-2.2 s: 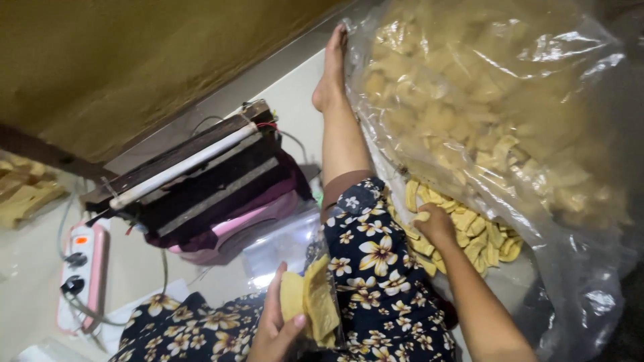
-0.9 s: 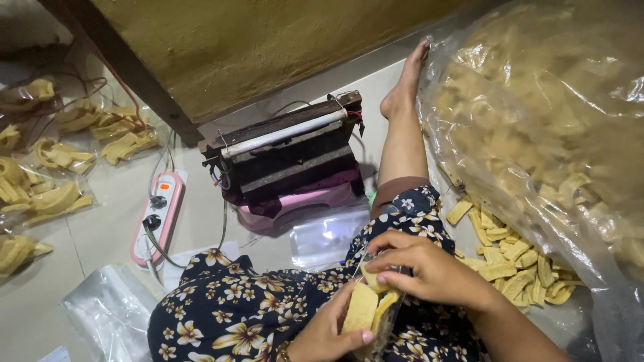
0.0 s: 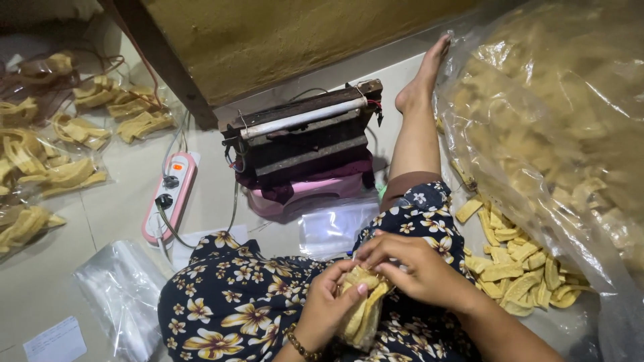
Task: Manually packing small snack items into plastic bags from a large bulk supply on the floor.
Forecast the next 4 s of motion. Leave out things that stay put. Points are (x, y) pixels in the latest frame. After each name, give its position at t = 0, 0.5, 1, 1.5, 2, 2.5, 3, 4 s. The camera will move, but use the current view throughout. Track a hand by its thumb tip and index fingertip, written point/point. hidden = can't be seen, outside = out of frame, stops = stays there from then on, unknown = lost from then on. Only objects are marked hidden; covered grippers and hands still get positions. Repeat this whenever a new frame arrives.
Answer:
small clear snack bag: (361, 304) (357, 277) (341, 263) (330, 249) (333, 212) (328, 187) (330, 196) (269, 279)
left hand: (365, 289)/(364, 266) (342, 292)/(342, 250) (307, 276)/(309, 276) (302, 264)/(302, 247) (297, 183)/(297, 183) (285, 146)/(288, 146) (290, 155)/(293, 155) (215, 287)/(222, 280)
right hand: (380, 270)/(373, 272) (389, 261)/(383, 260) (377, 258)/(378, 264) (364, 252)/(349, 244) (350, 166)/(342, 162) (337, 134)/(336, 134) (343, 141)/(341, 142) (317, 270)/(300, 242)

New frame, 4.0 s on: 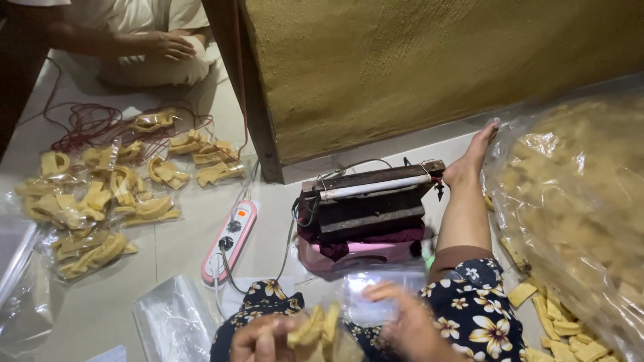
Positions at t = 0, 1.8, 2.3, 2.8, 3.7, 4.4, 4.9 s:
small clear snack bag: (320, 334) (176, 166) stops
right hand: (375, 333)/(359, 300) (512, 112)/(505, 127) (516, 117)/(508, 128) (517, 121)/(509, 131) (513, 125)/(507, 131) (516, 127)/(509, 131) (519, 126)/(511, 131)

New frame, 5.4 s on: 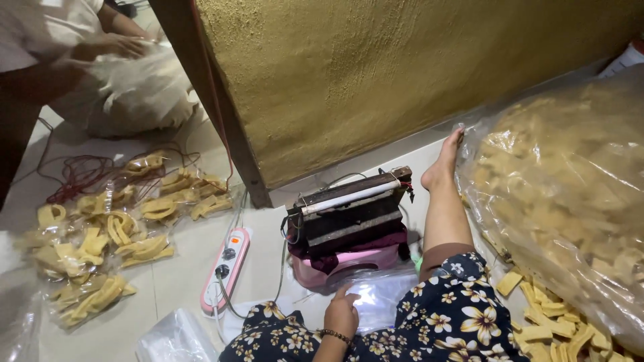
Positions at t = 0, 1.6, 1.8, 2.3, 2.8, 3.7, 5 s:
handful of yellow snack strips: hidden hidden hidden hidden hidden (559, 331) (417, 291)
large empty clear plastic bag: hidden (40, 181) (115, 117) (195, 148) (196, 160) hidden hidden
left hand: (349, 309)/(359, 299) (93, 188)/(81, 186) (165, 163)/(145, 130) (198, 196)/(185, 177) (185, 196)/(163, 176) (365, 328)/(353, 301) (372, 302)/(372, 270)
right hand: (464, 130)/(462, 132) (453, 118)/(456, 129) (447, 118)/(454, 126) (452, 125)/(454, 134) (458, 126)/(456, 137) (474, 126)/(468, 126) (480, 128)/(474, 132)

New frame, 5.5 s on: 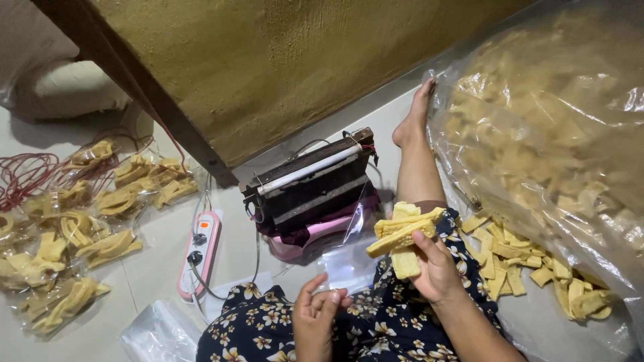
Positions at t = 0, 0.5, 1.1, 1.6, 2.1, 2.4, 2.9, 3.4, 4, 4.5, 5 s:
small clear snack bag: (347, 263) (348, 282) (356, 307) (360, 300) (349, 294) (345, 302) (344, 311) (347, 290) (363, 324) (364, 324) (379, 294)
handful of yellow snack strips: (404, 236) (406, 263) (366, 285) (367, 278) (348, 284) (346, 295) (344, 311) (347, 290) (363, 324) (364, 324) (377, 296)
small yellow snack piece: hidden hidden hidden hidden hidden hidden hidden hidden hidden (462, 252) (447, 223)
left hand: (335, 295)/(323, 276) (341, 293)/(324, 253) (341, 295)/(349, 262) (346, 289)/(350, 262) (344, 294)/(352, 263) (347, 303)/(354, 265) (348, 304)/(350, 276) (339, 270)/(344, 255) (353, 301)/(359, 283) (355, 303)/(362, 288) (387, 310)/(377, 268)
right hand: (436, 80)/(434, 84) (433, 79)/(432, 82) (424, 139)/(413, 142) (391, 294)/(365, 253) (358, 297)/(353, 284) (357, 316)/(351, 300) (463, 234)/(459, 225) (483, 271)/(488, 250) (504, 257)/(504, 249) (470, 260)/(463, 248) (457, 235)/(458, 220)

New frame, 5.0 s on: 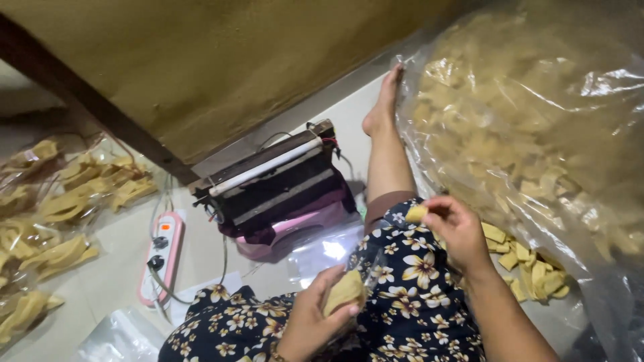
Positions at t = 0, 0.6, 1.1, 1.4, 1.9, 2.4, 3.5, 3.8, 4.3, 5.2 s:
small clear snack bag: (347, 292) (336, 283) (328, 267) (327, 280) (309, 222) (306, 218) (282, 322) (101, 292) (100, 248) (100, 248)
handful of yellow snack strips: (345, 294) (336, 285) (328, 267) (327, 280) (309, 224) (306, 219) (282, 322) (101, 292) (100, 248) (100, 248)
left hand: (356, 308)/(346, 265) (321, 304)/(319, 259) (290, 278)/(291, 279) (289, 288)/(292, 271) (259, 195)/(263, 197) (251, 188)/(252, 188) (269, 325)/(252, 297) (85, 342)/(103, 295) (313, 286)/(298, 262) (285, 301)/(273, 271)
right hand: (425, 225)/(427, 210) (356, 265)/(346, 267) (351, 259)/(351, 261) (347, 273)/(343, 271) (306, 172)/(304, 171) (299, 167)/(299, 166) (289, 335)/(270, 317) (316, 291)/(300, 263) (474, 242)/(460, 212) (449, 244)/(451, 239)

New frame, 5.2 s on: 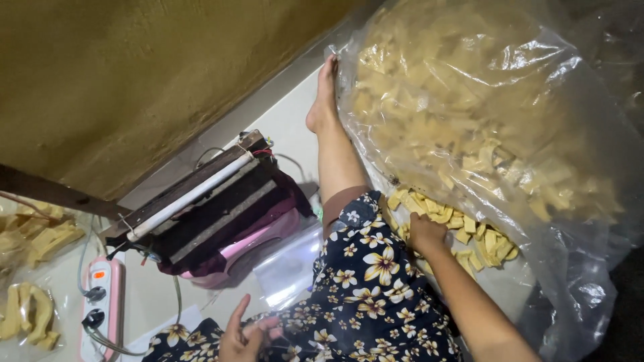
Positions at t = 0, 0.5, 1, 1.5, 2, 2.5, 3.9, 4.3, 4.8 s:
small clear snack bag: (282, 337) (262, 345) (310, 340) (291, 346) (297, 343) (296, 328) (294, 321) (302, 334) (312, 332)
handful of yellow snack strips: (428, 216) (433, 214) (372, 273) (373, 254) (334, 301) (335, 312) (292, 309) (300, 329) (310, 334)
left hand: (259, 330)/(242, 299) (250, 333)/(254, 304) (309, 346)/(302, 306) (262, 314)/(261, 296) (287, 314)/(287, 305) (292, 320)/(296, 286) (287, 325)/(292, 270) (315, 319)/(306, 275) (306, 322)/(312, 292)
right hand: (417, 232)/(419, 226) (427, 226)/(424, 194) (362, 279)/(345, 235) (368, 253)/(364, 208) (324, 311)/(320, 268) (308, 326)/(297, 295) (310, 340)/(289, 310) (313, 304)/(309, 300) (406, 213)/(407, 214)

